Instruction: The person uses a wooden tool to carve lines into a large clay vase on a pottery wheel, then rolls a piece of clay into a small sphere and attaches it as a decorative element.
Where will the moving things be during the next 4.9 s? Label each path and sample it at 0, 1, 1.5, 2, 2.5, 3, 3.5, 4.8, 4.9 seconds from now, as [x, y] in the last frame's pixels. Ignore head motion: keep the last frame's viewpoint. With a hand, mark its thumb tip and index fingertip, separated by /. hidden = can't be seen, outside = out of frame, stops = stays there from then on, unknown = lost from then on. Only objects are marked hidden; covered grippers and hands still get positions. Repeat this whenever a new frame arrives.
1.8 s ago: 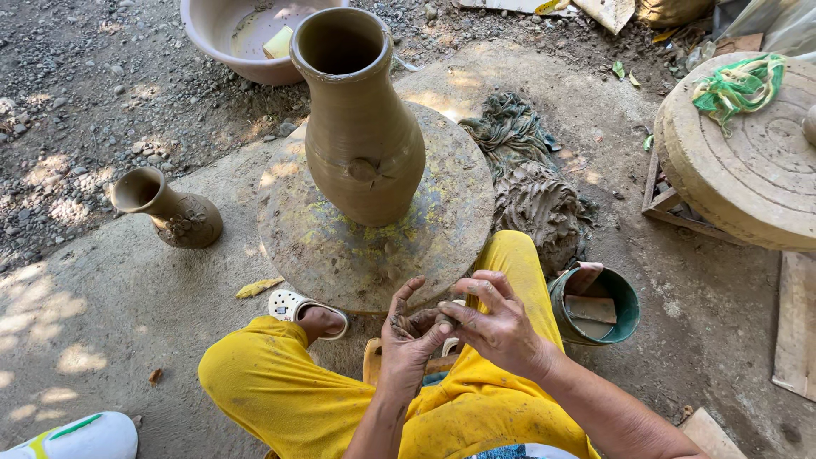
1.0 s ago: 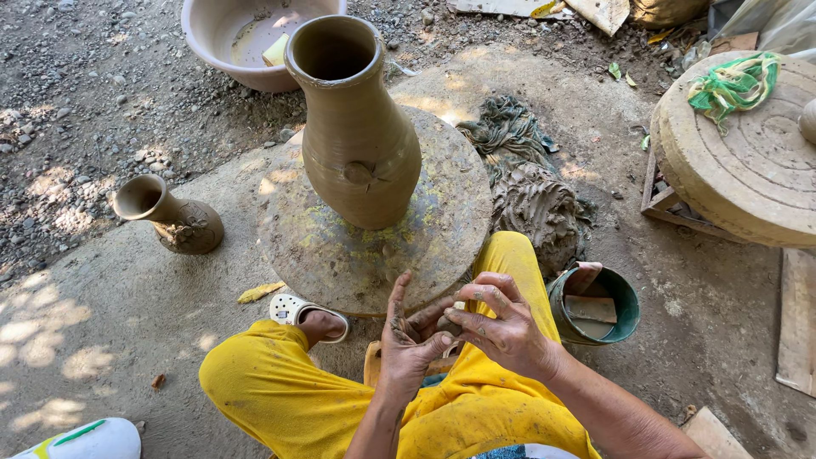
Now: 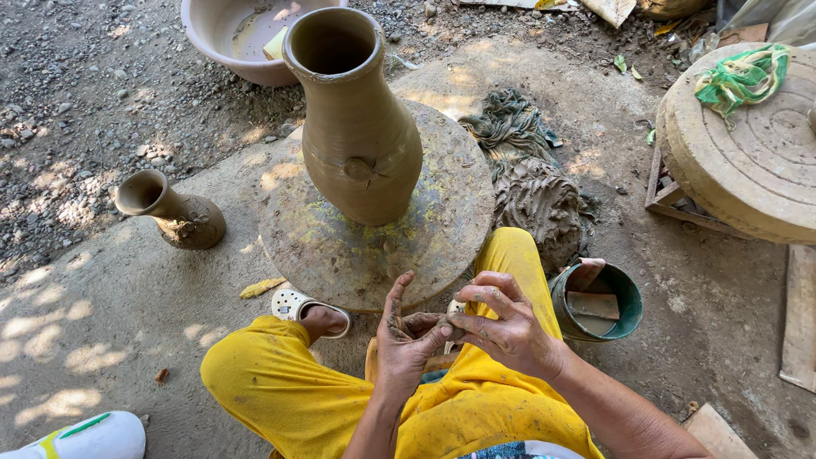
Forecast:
clay petal: [453, 329] [453, 330] [458, 329] [449, 325] [449, 329] [460, 331] [463, 309] [455, 332] [457, 328]
left hand: [449, 329]/[410, 275] [443, 332]/[401, 273] [457, 350]/[400, 289] [460, 333]/[412, 274] [464, 338]/[420, 275] [451, 334]/[416, 279] [433, 323]/[398, 278] [449, 337]/[406, 282] [447, 338]/[399, 283]
right hand: [456, 340]/[452, 316] [461, 342]/[454, 316] [466, 345]/[462, 317] [460, 340]/[459, 315] [464, 340]/[456, 316] [469, 343]/[460, 308] [466, 322]/[459, 294] [459, 354]/[453, 312] [460, 351]/[456, 309]

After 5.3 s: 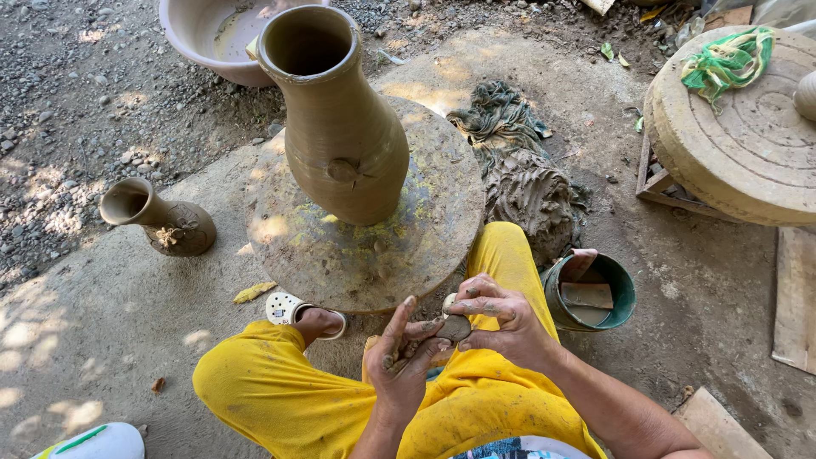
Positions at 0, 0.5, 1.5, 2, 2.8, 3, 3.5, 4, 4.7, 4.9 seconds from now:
clay petal: [454, 328] [449, 329] [414, 299] [360, 165] [351, 163] [355, 161] [359, 169] stops
clay petal: hidden hidden hidden hidden hidden hidden hidden [382, 273] [439, 322] [441, 329]
left hand: [442, 343]/[408, 296] [444, 334]/[392, 278] [420, 312]/[376, 273] [409, 310]/[379, 283] [407, 312]/[383, 287] [399, 312]/[376, 287] [365, 299]/[351, 281] [398, 282]/[386, 266] [436, 331]/[423, 300] [444, 334]/[417, 289]
right hand: [459, 353]/[448, 311] [456, 348]/[443, 312] [431, 311]/[418, 289] [379, 166]/[379, 157] [365, 166]/[366, 147] [366, 163]/[386, 117] [399, 165]/[422, 129] [441, 287]/[441, 262] [448, 333]/[446, 313] [451, 340]/[446, 321]

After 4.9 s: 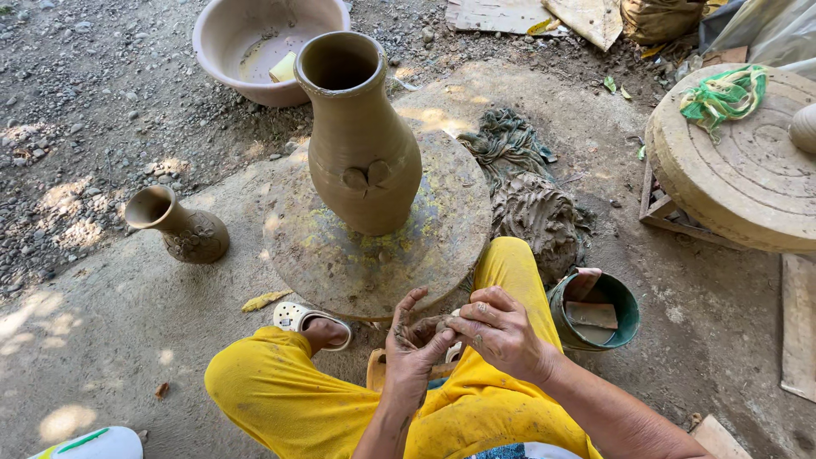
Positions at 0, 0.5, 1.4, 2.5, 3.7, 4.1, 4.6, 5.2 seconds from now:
left hand: [449, 333]/[423, 290] [444, 336]/[406, 285] [448, 340]/[407, 286] [458, 358]/[400, 292] [455, 351]/[399, 287] [450, 345]/[397, 287] [451, 343]/[405, 288] [448, 342]/[405, 290]
right hand: [456, 338]/[451, 318] [458, 339]/[454, 319] [458, 339]/[453, 319] [464, 339]/[461, 318] [465, 349]/[461, 328] [465, 350]/[460, 329] [459, 358]/[455, 321] [459, 352]/[455, 333]

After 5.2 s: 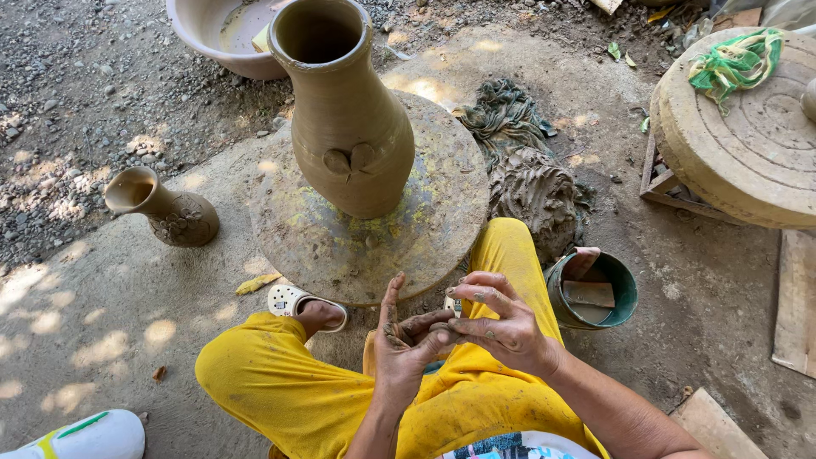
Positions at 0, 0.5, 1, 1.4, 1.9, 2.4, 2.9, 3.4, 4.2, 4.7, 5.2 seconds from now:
clay petal: [445, 331] [448, 325] [439, 304] [352, 211] [346, 189] [347, 184] stops
clay petal: hidden hidden hidden hidden hidden hidden hidden hidden [436, 294] [452, 322] [452, 327]
left hand: [445, 332]/[401, 278] [456, 339]/[408, 280] [435, 318]/[428, 297] [358, 224]/[346, 216] [348, 203]/[332, 195] [351, 194]/[335, 188] [353, 190]/[314, 186] [325, 218]/[319, 212] [433, 301]/[428, 285] [454, 335]/[441, 317] [455, 336]/[429, 302]
right hand: [456, 343]/[452, 323] [466, 334]/[460, 314] [451, 312]/[443, 285] [440, 280]/[447, 233] [449, 282]/[450, 244] [453, 284]/[451, 248] [456, 282]/[455, 248] [472, 277]/[472, 244] [455, 311]/[454, 280] [459, 337]/[455, 308] [461, 351]/[453, 315]

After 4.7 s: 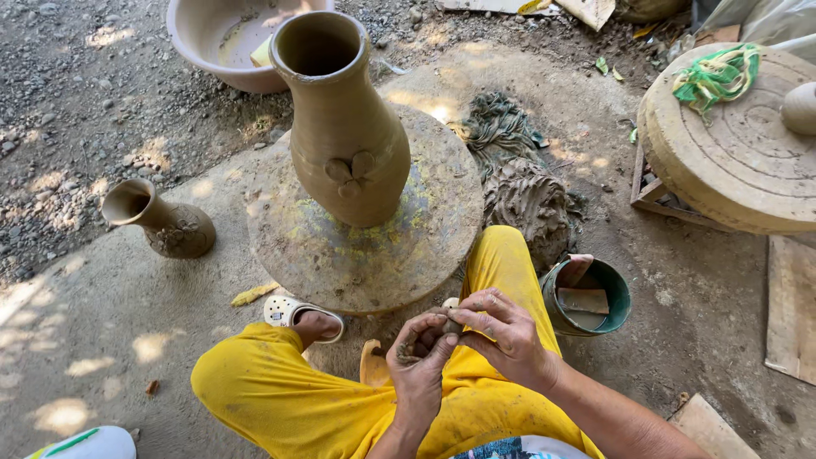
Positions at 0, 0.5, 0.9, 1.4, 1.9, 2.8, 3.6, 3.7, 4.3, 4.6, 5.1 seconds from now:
clay petal: [450, 325] [450, 330] [450, 332] [448, 335] [448, 337] [444, 345] [446, 348] [445, 347] [450, 343] [451, 346] [456, 346]
left hand: [452, 339]/[439, 321] [453, 340]/[427, 307] [456, 345]/[416, 293] [447, 347]/[410, 294] [447, 351]/[402, 294] [448, 354]/[390, 291] [445, 352]/[396, 293] [444, 353]/[396, 293] [448, 359]/[397, 295] [448, 357]/[396, 294] [461, 372]/[398, 306]
right hand: [457, 340]/[453, 311] [459, 354]/[451, 318] [461, 346]/[448, 323] [458, 347]/[449, 326] [458, 350]/[452, 328] [459, 353]/[449, 334] [462, 356]/[450, 340] [461, 355]/[449, 340] [464, 359]/[456, 334] stops

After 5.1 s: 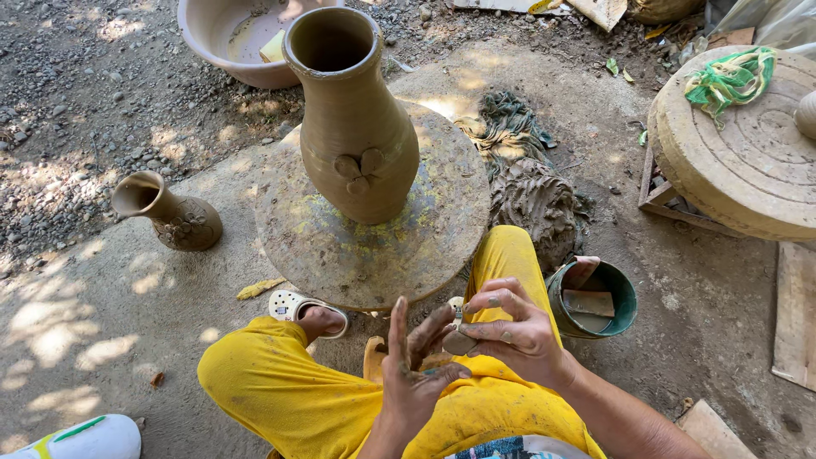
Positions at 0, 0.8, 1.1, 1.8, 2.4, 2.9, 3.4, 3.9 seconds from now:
clay petal: [459, 342] [453, 333] [454, 328] [452, 321] [423, 241] [382, 192] [382, 188] [378, 186]
left hand: [463, 368]/[401, 301] [448, 335]/[429, 297] [452, 335]/[446, 311] [448, 338]/[437, 308] [422, 322]/[393, 290] [423, 328]/[404, 303] stops
right hand: [469, 358]/[464, 330] [466, 360]/[451, 309] [466, 330]/[455, 318] [469, 328]/[459, 307] [434, 247]/[435, 233] [395, 196]/[398, 183] [391, 190]/[395, 179] [383, 189]/[388, 179]

